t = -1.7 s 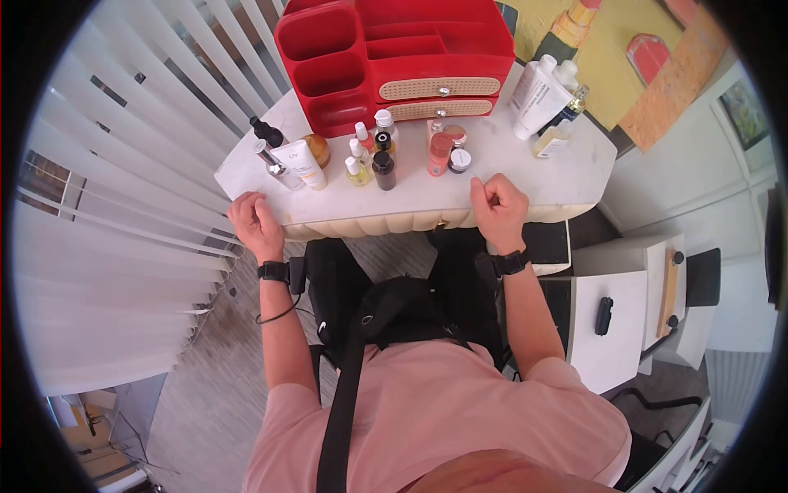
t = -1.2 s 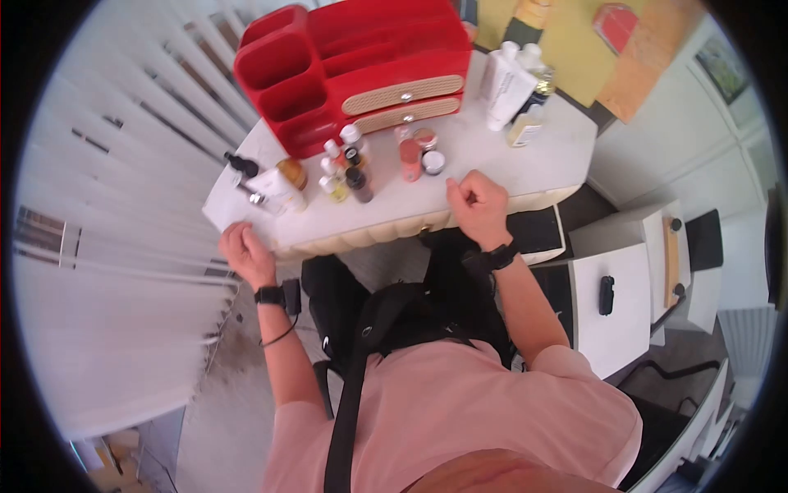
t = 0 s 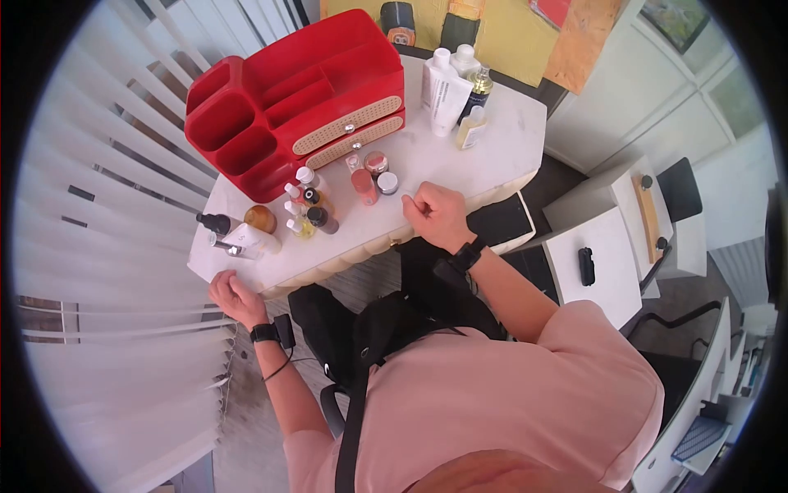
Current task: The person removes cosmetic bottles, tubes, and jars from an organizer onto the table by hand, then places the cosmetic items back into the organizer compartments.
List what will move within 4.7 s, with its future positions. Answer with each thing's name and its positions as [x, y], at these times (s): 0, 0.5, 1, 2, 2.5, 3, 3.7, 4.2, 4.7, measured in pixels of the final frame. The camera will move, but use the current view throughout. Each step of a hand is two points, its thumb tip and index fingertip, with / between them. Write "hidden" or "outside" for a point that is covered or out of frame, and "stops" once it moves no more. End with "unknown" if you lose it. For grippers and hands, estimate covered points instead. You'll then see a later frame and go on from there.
left hand: [232, 279]/[234, 272] [231, 280]/[231, 273] [232, 279]/[233, 272] [231, 280]/[230, 276] [229, 281]/[231, 276] [214, 268]/[214, 266] [202, 267]/[189, 261] [205, 262]/[212, 258] [214, 262]/[220, 259]
right hand: [408, 199]/[425, 209] [406, 200]/[424, 210] [406, 198]/[424, 210] [405, 199]/[423, 210] [405, 199]/[424, 211] [405, 200]/[424, 209] [433, 240]/[436, 191] [455, 203]/[479, 214] [494, 158]/[511, 136]

